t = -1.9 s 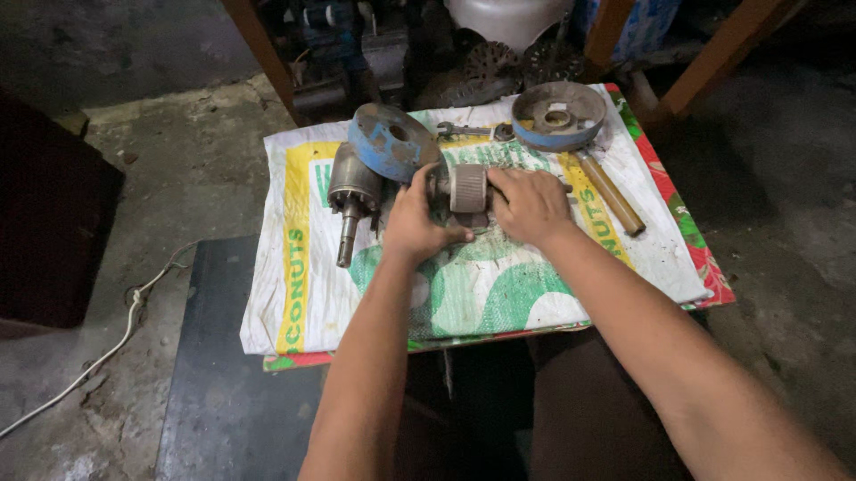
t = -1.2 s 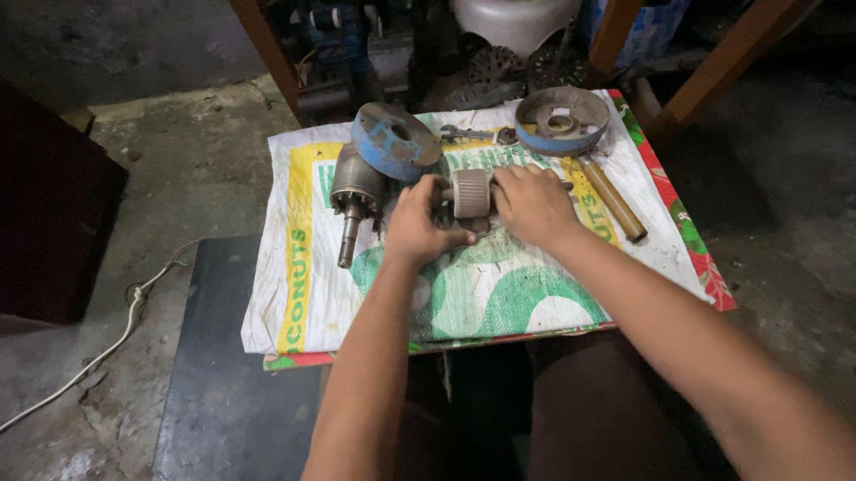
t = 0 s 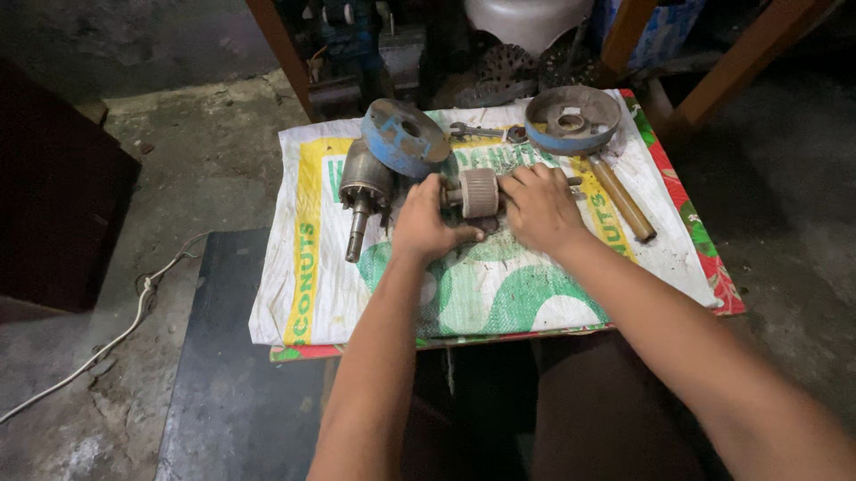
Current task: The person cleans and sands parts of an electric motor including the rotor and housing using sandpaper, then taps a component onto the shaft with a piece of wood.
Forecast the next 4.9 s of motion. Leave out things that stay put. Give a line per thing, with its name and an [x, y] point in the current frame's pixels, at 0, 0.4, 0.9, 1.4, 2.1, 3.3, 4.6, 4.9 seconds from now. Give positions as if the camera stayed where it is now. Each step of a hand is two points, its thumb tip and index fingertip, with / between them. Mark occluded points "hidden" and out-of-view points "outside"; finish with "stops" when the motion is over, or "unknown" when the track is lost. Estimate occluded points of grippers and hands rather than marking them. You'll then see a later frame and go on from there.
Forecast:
brown piece of sandpaper: [483, 226] [483, 226] [483, 226] [483, 226] [493, 223] [499, 206] [540, 187] [537, 184]
left hand: [480, 241]/[443, 184] [480, 239]/[443, 169] [477, 239]/[446, 185] [479, 241]/[451, 179] [477, 213]/[447, 186] [461, 202]/[445, 178] [465, 211]/[450, 185] [464, 213]/[449, 186]
right hand: [510, 203]/[504, 188] [504, 199]/[512, 203] [508, 201]/[504, 186] [503, 189]/[505, 195] [496, 239]/[492, 220] [528, 182]/[524, 192] [561, 156]/[561, 154] [559, 154]/[558, 152]

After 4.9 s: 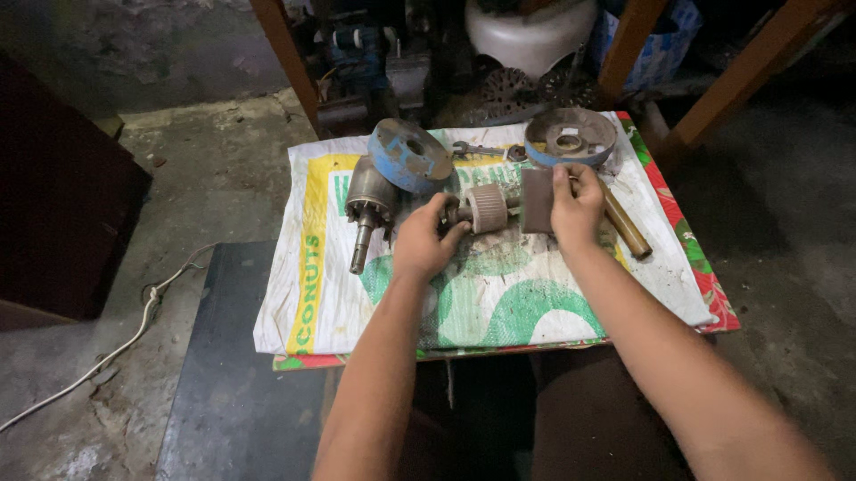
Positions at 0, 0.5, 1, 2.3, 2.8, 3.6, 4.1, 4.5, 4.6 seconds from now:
brown piece of sandpaper: [538, 200] [485, 206] [486, 229] hidden [473, 198] [484, 216] [486, 221] hidden hidden
blue round motor end cover: [412, 156] [412, 156] [412, 156] [551, 77] [595, 122] [581, 130] stops
left hand: [468, 227]/[454, 201] [468, 228]/[454, 203] [460, 241]/[456, 196] [514, 65]/[504, 84] [586, 88]/[547, 105] [508, 263]/[468, 163] [496, 228]/[472, 181] [479, 220]/[472, 196] [478, 221]/[473, 205]
right hand: [559, 172]/[558, 170] [490, 175]/[481, 167] [475, 181]/[475, 180] [483, 177]/[489, 180] [485, 178]/[486, 181] [483, 169]/[480, 169] [470, 166]/[480, 163] [476, 227]/[472, 185] [474, 221]/[472, 183]

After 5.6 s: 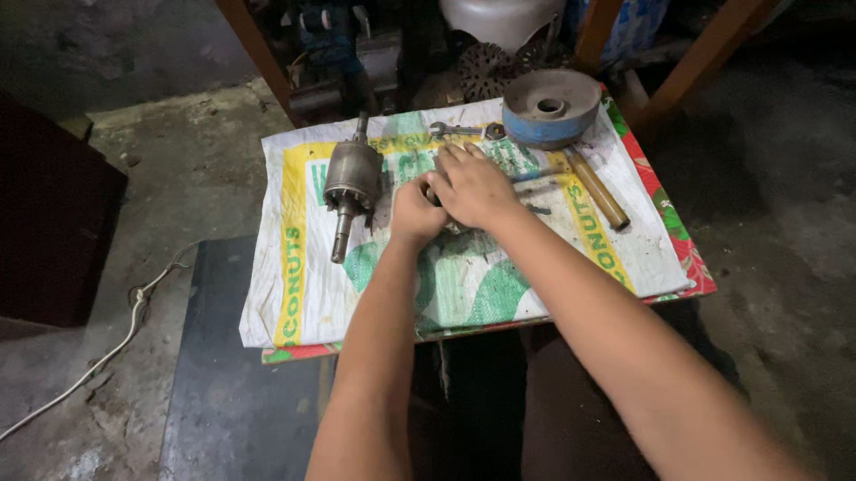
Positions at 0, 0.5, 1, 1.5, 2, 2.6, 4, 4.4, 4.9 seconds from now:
small ribbed motor rotor with shaft: [457, 194] [455, 189] [453, 188] [467, 185] [462, 190] [430, 180] [469, 171] [464, 175] [461, 178]
brown piece of sandpaper: hidden [459, 167] [457, 163] [474, 160] [473, 175] [526, 175] [533, 164] [497, 164] [478, 159]
left hand: [452, 197]/[444, 186] [463, 203]/[438, 171] [467, 210]/[439, 173] [467, 212]/[437, 180] [471, 223]/[444, 178] [451, 188]/[408, 178] [470, 201]/[433, 178] [473, 207]/[438, 193] [475, 209]/[434, 201]
right hand: [431, 176]/[443, 147] [447, 169]/[445, 156] [449, 169]/[446, 153] [471, 168]/[467, 147] [468, 187]/[463, 148] [527, 172]/[518, 156] [514, 177]/[524, 139] [490, 178]/[496, 142] [469, 159]/[475, 127]

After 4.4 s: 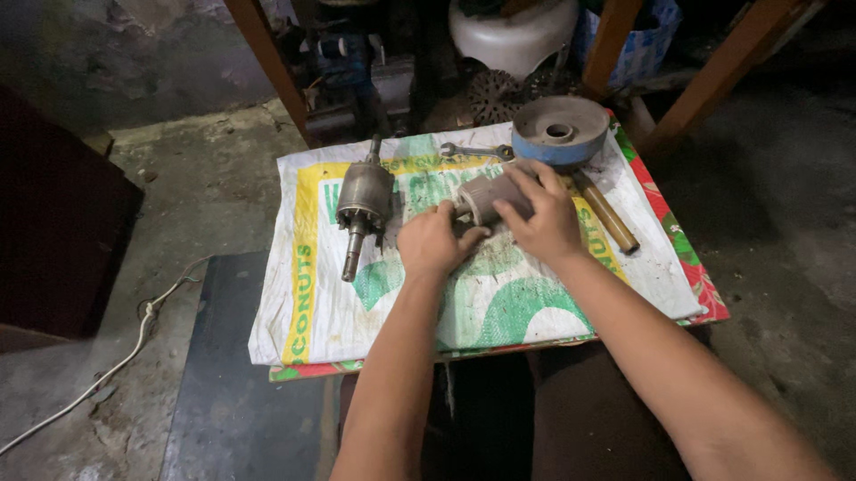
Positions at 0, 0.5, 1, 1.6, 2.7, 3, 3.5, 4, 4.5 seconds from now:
brown piece of sandpaper: [512, 191] [493, 185] [546, 190] hidden [557, 225] [557, 225] [557, 225] [541, 199] hidden
right hand: [505, 204]/[511, 169] [484, 185]/[490, 155] [562, 155]/[556, 148] [512, 198]/[500, 187] [572, 111]/[567, 99] [598, 58]/[591, 41] [518, 198]/[510, 172] [533, 215]/[532, 178] [452, 201]/[453, 170]

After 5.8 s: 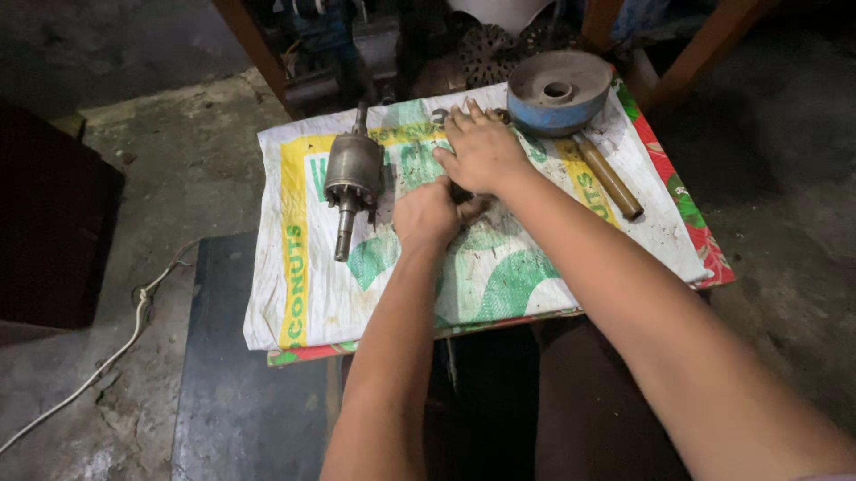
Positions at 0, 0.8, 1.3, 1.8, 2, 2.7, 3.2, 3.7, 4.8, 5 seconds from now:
small ribbed motor rotor with shaft: hidden [478, 168] [476, 165] [467, 163] [462, 168] [464, 161] [469, 164] [473, 170] [460, 164] [458, 162]
brown piece of sandpaper: hidden [512, 143] [521, 159] [482, 158] [462, 161] [472, 151] [479, 160] [476, 166] [467, 162] [465, 158]
left hand: [478, 203]/[451, 195] [483, 195]/[441, 173] [484, 197]/[444, 146] [482, 193]/[436, 148] [474, 193]/[434, 151] [475, 196]/[435, 150] [475, 194]/[438, 149] [472, 204]/[441, 165] [464, 193]/[432, 184] [462, 193]/[429, 185]
right hand: [435, 150]/[447, 113] [498, 162]/[500, 114] [515, 171]/[512, 132] [496, 157]/[506, 138] [472, 175]/[456, 149] [471, 173]/[465, 143] [473, 181]/[472, 150] [474, 188]/[466, 167] [467, 181]/[460, 149] [473, 177]/[467, 144]

